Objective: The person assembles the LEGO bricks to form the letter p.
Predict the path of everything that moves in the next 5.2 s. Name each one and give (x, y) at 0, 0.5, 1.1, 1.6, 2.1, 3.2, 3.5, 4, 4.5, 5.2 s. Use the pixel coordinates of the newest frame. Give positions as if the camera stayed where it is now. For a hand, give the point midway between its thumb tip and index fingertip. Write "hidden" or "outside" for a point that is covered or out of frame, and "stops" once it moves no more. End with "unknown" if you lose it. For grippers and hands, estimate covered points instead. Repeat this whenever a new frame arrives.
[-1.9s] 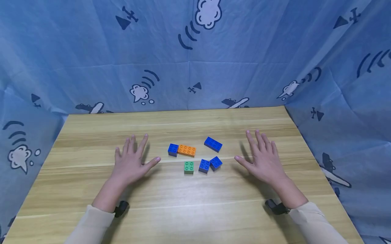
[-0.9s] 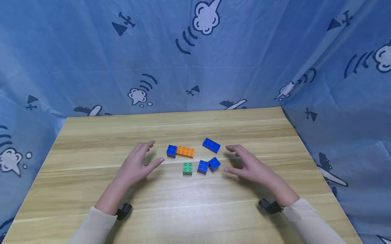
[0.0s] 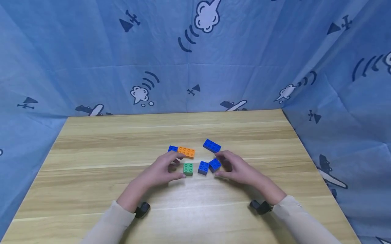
blue square brick: (214, 165) (215, 165) (215, 165) (217, 160) (208, 157) (191, 163) stops
right hand: (222, 164) (219, 165) (220, 166) (223, 160) (213, 158) (196, 164) stops

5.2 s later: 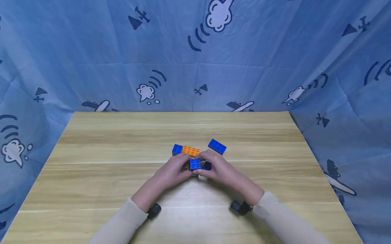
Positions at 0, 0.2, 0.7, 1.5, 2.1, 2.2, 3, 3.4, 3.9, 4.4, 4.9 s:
long blue brick: (217, 146) (217, 146) (217, 146) (217, 146) (219, 147) (219, 146) (209, 155) (204, 161) (201, 163) stops
right hand: (201, 167) (200, 168) (209, 153) (222, 144) (222, 146) (222, 146) (211, 156) (206, 161) (204, 163) stops

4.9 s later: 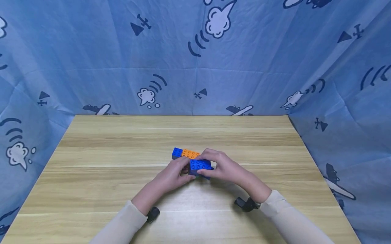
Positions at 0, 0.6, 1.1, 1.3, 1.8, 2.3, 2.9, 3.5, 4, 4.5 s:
right hand: (203, 167) (202, 168) (202, 168) (202, 168) (203, 167) (202, 168) (203, 167) (212, 166) (213, 173) (213, 172)

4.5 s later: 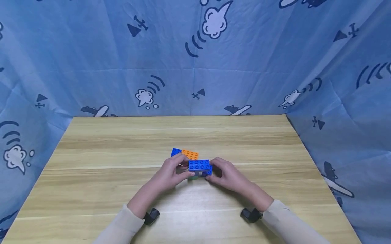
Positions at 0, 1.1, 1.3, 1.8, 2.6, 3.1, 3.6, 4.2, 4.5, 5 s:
blue square brick: (208, 172) (215, 159) (215, 154) (205, 154) (197, 158) stops
right hand: (212, 172) (219, 161) (220, 156) (209, 157) (202, 162) stops

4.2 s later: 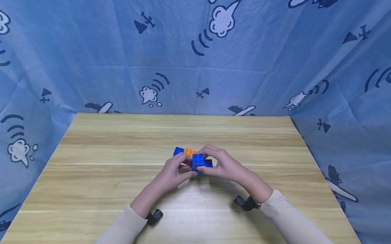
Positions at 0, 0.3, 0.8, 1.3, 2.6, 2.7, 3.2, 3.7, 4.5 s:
blue square brick: (178, 150) (178, 150) (178, 150) (178, 150) (178, 150) (178, 150) (179, 151) (180, 148) (197, 139)
right hand: (203, 163) (203, 163) (203, 163) (203, 164) (194, 151) (192, 152) (186, 153) (187, 149) (204, 139)

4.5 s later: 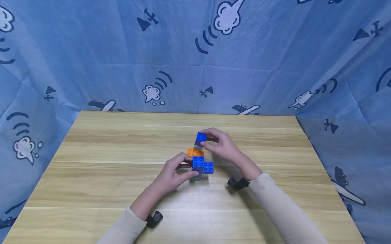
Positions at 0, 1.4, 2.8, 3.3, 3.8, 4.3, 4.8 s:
blue square brick: (200, 139) (220, 153) (216, 163) stops
right hand: (207, 138) (226, 153) (221, 165) (221, 165) (221, 165) (222, 161) (221, 148)

